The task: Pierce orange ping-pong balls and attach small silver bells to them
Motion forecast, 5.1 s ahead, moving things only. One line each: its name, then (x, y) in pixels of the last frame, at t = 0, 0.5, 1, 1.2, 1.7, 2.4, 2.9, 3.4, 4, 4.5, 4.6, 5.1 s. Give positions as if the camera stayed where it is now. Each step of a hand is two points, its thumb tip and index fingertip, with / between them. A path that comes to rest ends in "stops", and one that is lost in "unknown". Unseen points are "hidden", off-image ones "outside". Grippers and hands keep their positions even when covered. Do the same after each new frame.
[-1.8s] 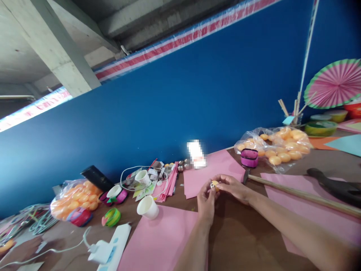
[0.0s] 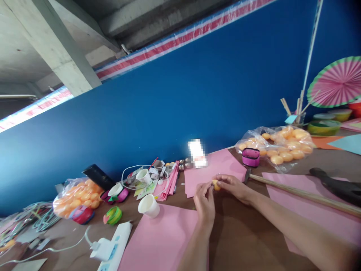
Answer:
left hand: (213, 187)/(213, 180) (212, 188)/(217, 184) (212, 187)/(215, 183) (213, 188)/(216, 184) (213, 188)/(218, 185) (213, 189)/(217, 183) (214, 189)/(218, 184) (215, 189)/(219, 184) (215, 188)/(215, 180) (215, 190)/(217, 180) (216, 191)/(218, 181) (219, 191)/(214, 178)

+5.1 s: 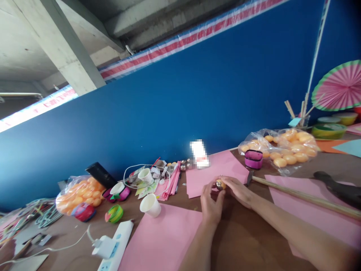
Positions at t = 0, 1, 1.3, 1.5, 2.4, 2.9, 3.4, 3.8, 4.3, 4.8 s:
orange ping-pong ball with silver bells: (221, 184) (218, 185) (218, 185) (218, 185) (215, 184) stops
left hand: (222, 192)/(217, 179) (218, 190)/(216, 180) (219, 190)/(217, 181) (219, 190)/(216, 181) (215, 187)/(211, 178) (211, 186)/(208, 177) (208, 184)/(211, 177) (209, 184)/(211, 177) (205, 184)/(211, 177) (206, 184)/(210, 178)
right hand: (222, 178)/(214, 179) (220, 185)/(213, 181) (220, 185)/(212, 181) (220, 186)/(212, 181) (218, 185)/(213, 178) (217, 187)/(215, 180) (217, 188)/(216, 182) (217, 189)/(214, 180) (216, 189)/(213, 180) (217, 186)/(213, 179)

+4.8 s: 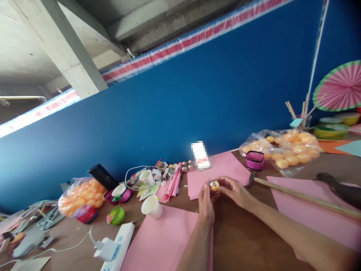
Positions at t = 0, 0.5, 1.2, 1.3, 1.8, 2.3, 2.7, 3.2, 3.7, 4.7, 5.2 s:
small silver bell: hidden hidden hidden hidden hidden (222, 180) (219, 183) (217, 185) stops
right hand: (219, 188)/(214, 181) (226, 180)/(223, 177) (230, 182)/(228, 184) (230, 181)/(227, 183) (233, 182)/(228, 184) (225, 180)/(222, 181) (220, 183)/(219, 185) (219, 184)/(218, 186) (219, 186)/(219, 189) stops

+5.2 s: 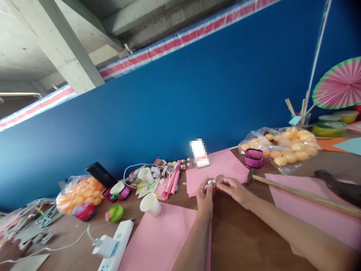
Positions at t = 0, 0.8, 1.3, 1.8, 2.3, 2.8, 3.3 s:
right hand: (217, 184)/(218, 188) (217, 184)/(217, 188) (217, 185)/(218, 188) (217, 185)/(217, 187) (217, 185)/(218, 184) (217, 185)/(215, 180) (215, 189)/(212, 179)

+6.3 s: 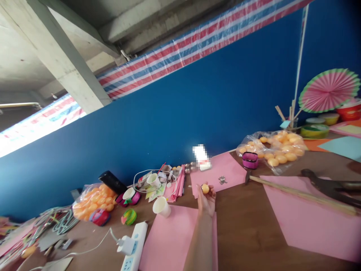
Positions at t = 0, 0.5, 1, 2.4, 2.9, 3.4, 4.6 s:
orange ping-pong ball with silver bells: (205, 188) (204, 187) (192, 168) (210, 194) stops
small hammer with light wooden handle: (290, 191) (290, 191) (290, 191) hidden (266, 205) (247, 217) (247, 215)
left hand: (200, 182)/(206, 179) (201, 182)/(200, 176) (184, 165)/(193, 159) (207, 190)/(210, 187) (209, 193)/(209, 187) (209, 194)/(208, 188) (210, 196)/(209, 187)

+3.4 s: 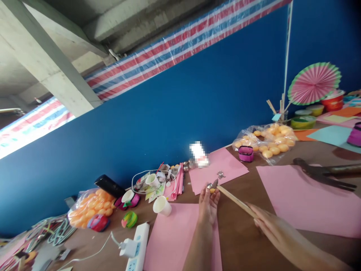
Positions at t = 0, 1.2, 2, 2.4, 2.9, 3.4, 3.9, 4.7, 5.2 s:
right hand: (262, 224)/(246, 212) (258, 216)/(249, 205) (259, 214)/(250, 203) (257, 218)/(248, 209) (257, 216)/(248, 206) (258, 218)/(249, 205) (258, 220)/(249, 207) (258, 224)/(248, 219) (259, 224)/(248, 210)

